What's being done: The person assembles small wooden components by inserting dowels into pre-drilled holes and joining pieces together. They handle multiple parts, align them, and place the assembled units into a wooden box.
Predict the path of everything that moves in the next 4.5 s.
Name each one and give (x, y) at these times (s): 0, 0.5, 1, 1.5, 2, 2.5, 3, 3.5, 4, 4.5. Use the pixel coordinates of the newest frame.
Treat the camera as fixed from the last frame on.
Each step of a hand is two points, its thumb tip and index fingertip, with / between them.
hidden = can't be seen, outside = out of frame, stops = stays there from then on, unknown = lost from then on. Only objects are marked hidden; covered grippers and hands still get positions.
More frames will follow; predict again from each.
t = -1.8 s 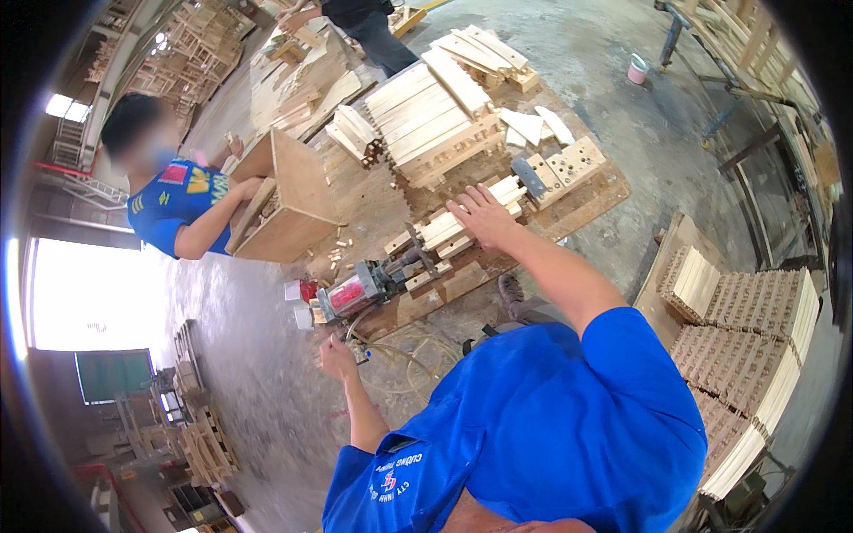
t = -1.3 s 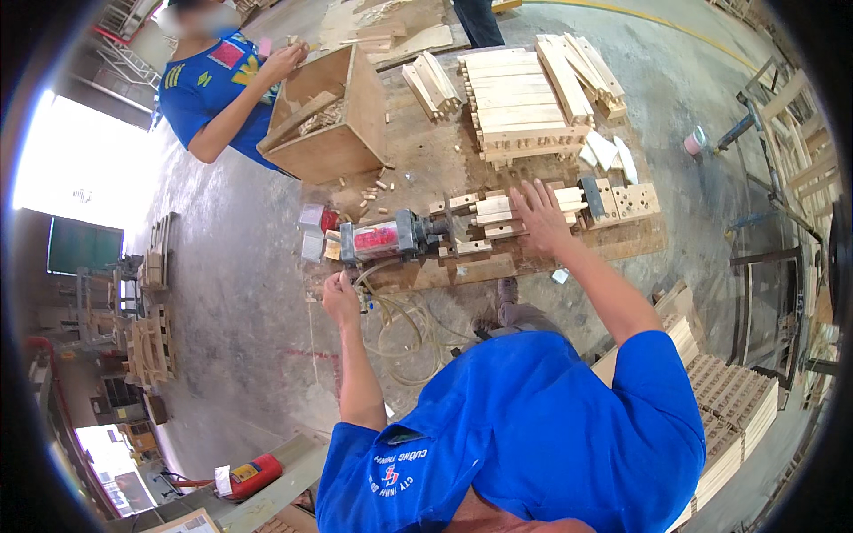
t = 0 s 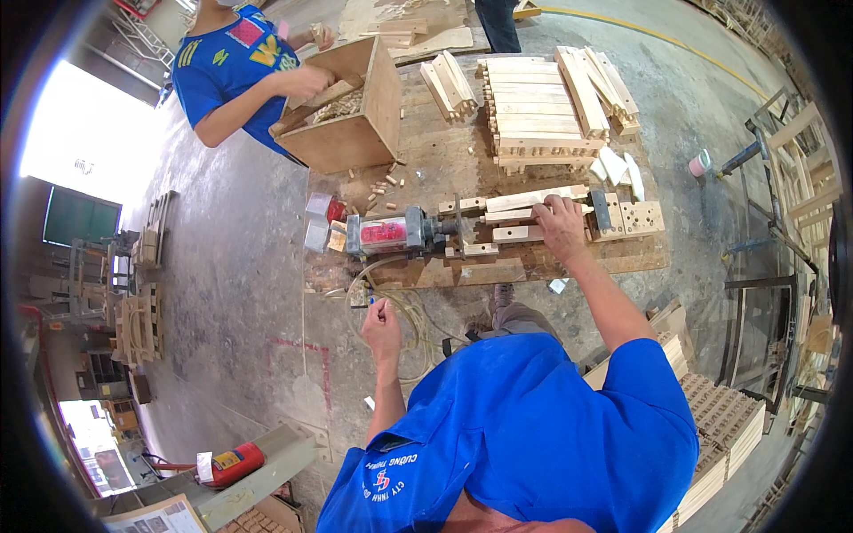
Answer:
drilled wooden rail: (536, 213) (530, 218) (415, 263) (378, 280) (368, 267) (371, 287) (369, 395) (450, 514) (440, 523) outside
small wooden dowel: hidden hidden (481, 299) (446, 289) (412, 239) (423, 256) (410, 368) (450, 488) (431, 503) (369, 518)
small wooden dowel: hidden hidden (476, 308) (443, 299) (412, 251) (427, 267) (417, 377) (460, 488) (439, 500) (377, 519)
left hand: (388, 301)/(385, 298) (404, 306)/(402, 303) (369, 229)/(379, 231) (327, 258)/(336, 261) (316, 270)/(325, 270) (313, 297)/(326, 296) (326, 425)/(332, 414) outside outside outside
right hand: (540, 217)/(537, 208) (534, 220)/(535, 214) (456, 249)/(453, 266) (440, 289)/(445, 302) (419, 261)/(417, 254) (432, 271)/(432, 270) (420, 389)/(427, 384) (435, 476)/(435, 469) (434, 506)/(435, 496) (372, 521)/(378, 510)

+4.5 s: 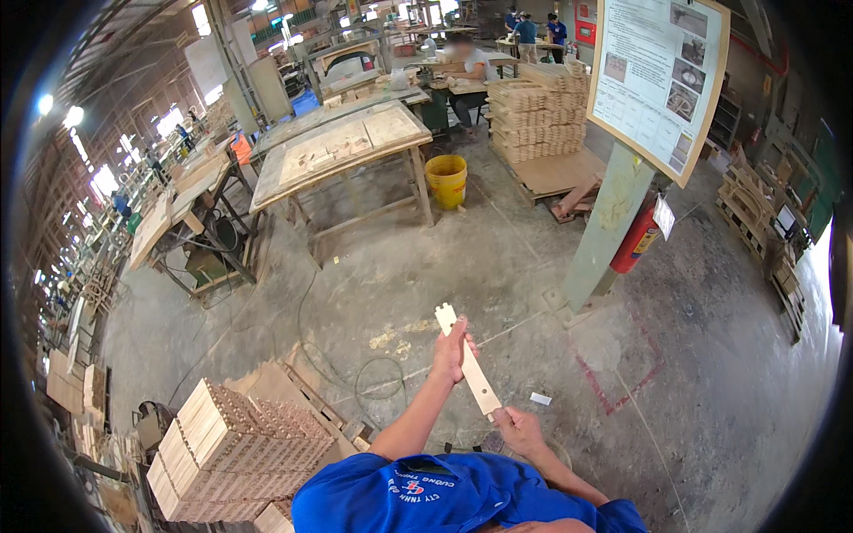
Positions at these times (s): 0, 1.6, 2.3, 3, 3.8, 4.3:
drilled wooden rail: (469, 362) (507, 395) (606, 494) (611, 520) (600, 495) (599, 504)
small wooden dowel: (500, 416) (532, 458) outside outside outside hidden
small wooden dowel: (490, 418) hidden hidden outside (620, 506) hidden
left hand: (462, 316)/(460, 326) (503, 341)/(501, 352) (643, 452)/(631, 452) (645, 488)/(635, 495) (608, 479)/(614, 482) (602, 481)/(611, 487)
right hand: (494, 414)/(495, 424) (524, 464)/(527, 464) outside outside outside outside

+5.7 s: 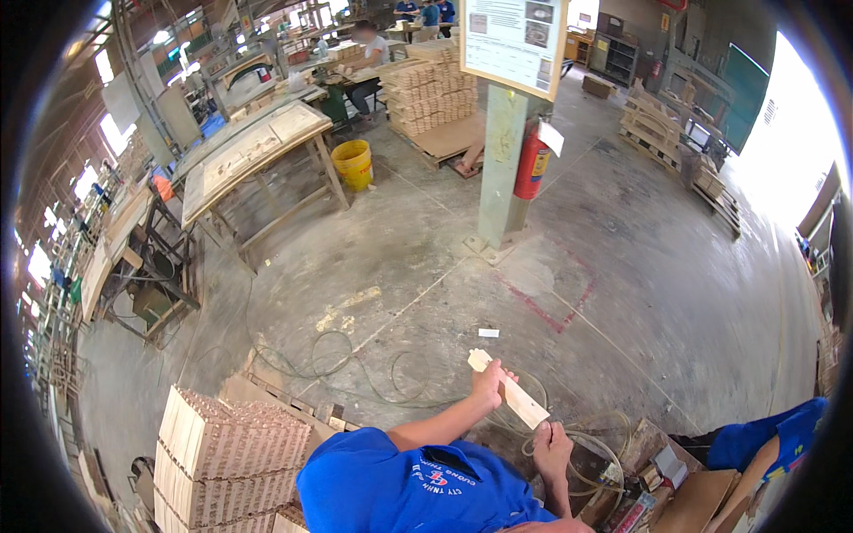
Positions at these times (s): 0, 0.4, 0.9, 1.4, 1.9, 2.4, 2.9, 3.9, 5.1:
drilled wooden rail: (510, 390) (483, 361) (462, 362) (477, 336) (567, 237) (617, 194) (628, 134) (572, 82) (500, 52)
small wooden dowel: hidden hidden hidden (524, 331) (582, 234) (625, 193) (634, 133) (573, 80) (498, 50)
left hand: (500, 355)/(500, 360) (471, 337)/(475, 350) (491, 387)/(503, 358) (510, 342)/(509, 331) (579, 244)/(571, 239) (623, 199)/(617, 195) (632, 137)/(627, 134) (578, 83)/(573, 84) (504, 51)/(499, 53)
right hand: (545, 423)/(544, 436) (525, 380)/(525, 395) (525, 363)/(522, 379) (537, 326)/(543, 343) (615, 267)/(618, 272) (631, 229)/(633, 234) (639, 190)/(642, 196) (601, 109)/(603, 113) (524, 63)/(525, 65)

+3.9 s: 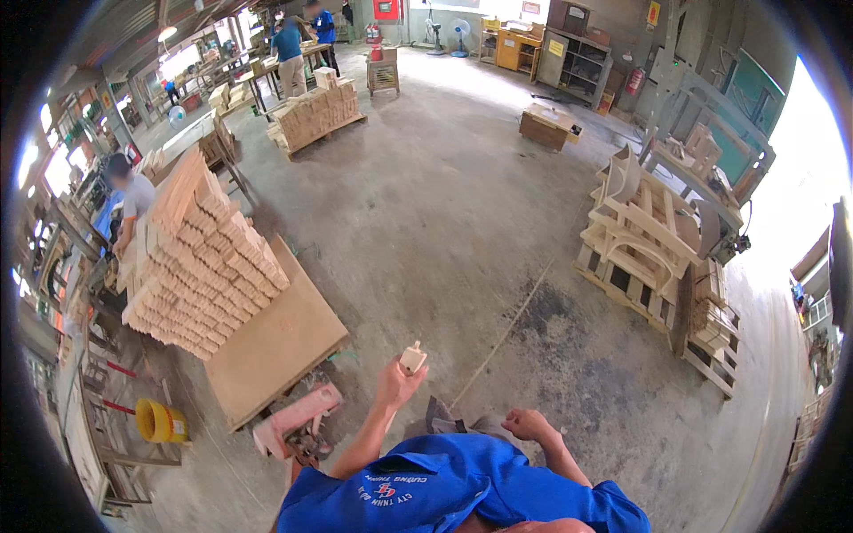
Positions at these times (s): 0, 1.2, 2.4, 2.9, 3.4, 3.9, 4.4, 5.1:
drilled wooden rail: (411, 362) (304, 154) (214, 181) hidden hidden hidden (191, 155) (201, 147)
small wooden dowel: (416, 345) (304, 148) (209, 183) hidden hidden hidden (190, 158) (199, 132)
left hand: (428, 368)/(415, 360) (311, 149)/(304, 156) (215, 173)/(217, 182) (191, 185)/(195, 190) (172, 180)/(176, 180) unknown
right hand: (501, 422)/(507, 420) (368, 158)/(373, 160) (191, 131)/(192, 132) (133, 163)/(133, 164) (131, 198)/(131, 201) (131, 204)/(129, 206) (125, 199)/(123, 203) (125, 151)/(124, 153)

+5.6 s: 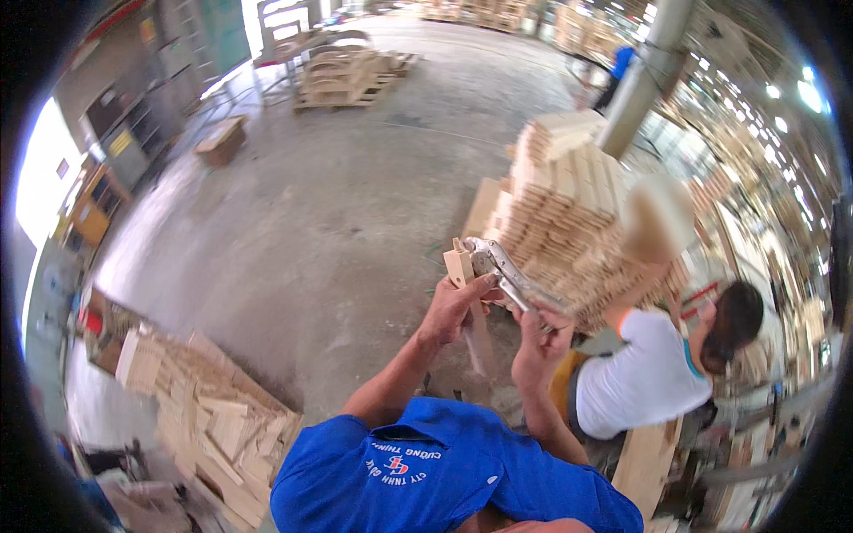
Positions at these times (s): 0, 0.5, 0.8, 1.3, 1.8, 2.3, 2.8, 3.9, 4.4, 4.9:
drilled wooden rail: (468, 300) (372, 254) (357, 214) (332, 198) (295, 201) (268, 211) (269, 209) (278, 218) (281, 210) (276, 218)
metal locking pliers: (507, 276) (405, 258) (388, 235) (410, 192) (364, 213) (333, 202) (329, 202) (338, 213) (338, 206) (320, 229)
small wooden dowel: (457, 244) (359, 214) (361, 184) (339, 179) (309, 179) (304, 179) (310, 183) (321, 197) (319, 193) (311, 188)
left hand: (489, 277)/(492, 277) (389, 241)/(383, 239) (378, 209)/(375, 201) (348, 193)/(337, 191) (306, 199)/(298, 192) (292, 204)/(286, 190) (291, 201)/(287, 188) (299, 211)/(297, 202) (297, 209)/(304, 208) (295, 209)/(294, 200)
right hand: (529, 318)/(540, 316) (408, 270)/(409, 281) (395, 244)/(390, 249) (420, 214)/(401, 210) (362, 235)/(357, 231) (343, 218)/(336, 197) (332, 217)/(334, 200) (337, 223)/(343, 219) (345, 212)/(343, 201) (314, 240)/(317, 235)

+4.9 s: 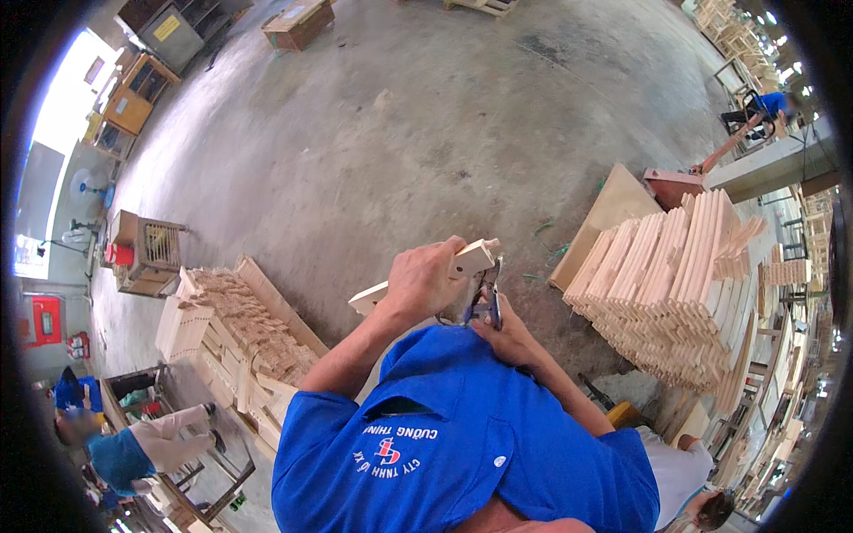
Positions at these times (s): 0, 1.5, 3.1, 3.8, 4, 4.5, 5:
drilled wooden rail: (424, 278) (396, 277) (404, 278) (394, 258) (435, 201) (518, 235) (569, 314)
metal locking pliers: (485, 296) (485, 272) (489, 252) (564, 226) (548, 240) (549, 278) (560, 364)
small wooden dowel: (492, 243) (464, 238) (461, 237) (555, 183) (535, 201) hidden hidden
left hand: (461, 275)/(458, 249) (432, 268)/(435, 239) (439, 284)/(448, 271) (428, 264)/(427, 253) (461, 217)/(457, 202) (532, 251)/(536, 228) (586, 327)/(587, 322)
right hand: (477, 321)/(475, 296) (487, 302)/(495, 274) (512, 270)/(511, 251) (553, 247)/(559, 245) (543, 262)/(552, 252) (552, 307)/(564, 289) (535, 395)/(539, 379)

